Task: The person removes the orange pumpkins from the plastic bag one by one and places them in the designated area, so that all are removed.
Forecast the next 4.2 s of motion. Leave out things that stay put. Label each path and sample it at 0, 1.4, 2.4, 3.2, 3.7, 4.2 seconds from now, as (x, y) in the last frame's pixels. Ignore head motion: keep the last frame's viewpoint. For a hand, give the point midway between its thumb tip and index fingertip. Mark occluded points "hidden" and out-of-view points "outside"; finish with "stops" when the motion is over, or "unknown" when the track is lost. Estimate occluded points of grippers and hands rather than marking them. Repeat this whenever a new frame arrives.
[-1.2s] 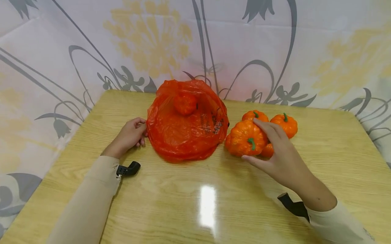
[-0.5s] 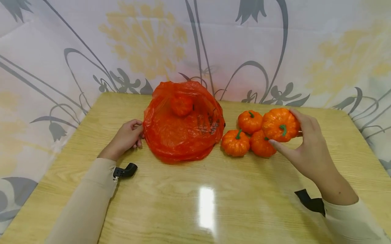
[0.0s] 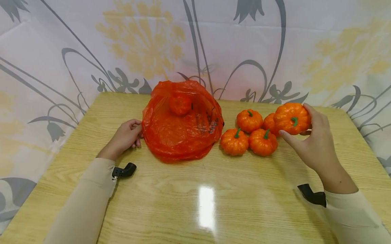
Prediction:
small orange pumpkin: (292, 119) (311, 126) (303, 133) stops
right hand: (292, 119) (313, 119) (303, 127) stops

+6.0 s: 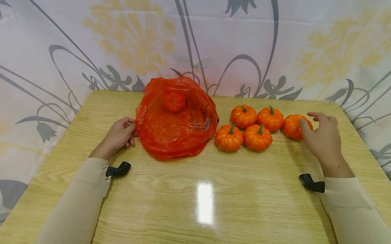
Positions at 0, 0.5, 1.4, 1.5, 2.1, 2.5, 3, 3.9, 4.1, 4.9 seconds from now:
right hand: (306, 116) (300, 114) (288, 117) (288, 118) (279, 120) (272, 123) (269, 125) (256, 135) (251, 140) (231, 155)

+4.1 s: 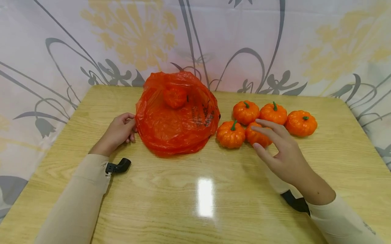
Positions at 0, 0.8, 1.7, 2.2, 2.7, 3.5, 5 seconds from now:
small orange pumpkin: (175, 96) (175, 96) (175, 96) (175, 96) (175, 96) (176, 97) (183, 123)
right hand: (254, 137) (233, 152) (198, 139) (184, 119) (179, 102) (180, 95) (186, 122)

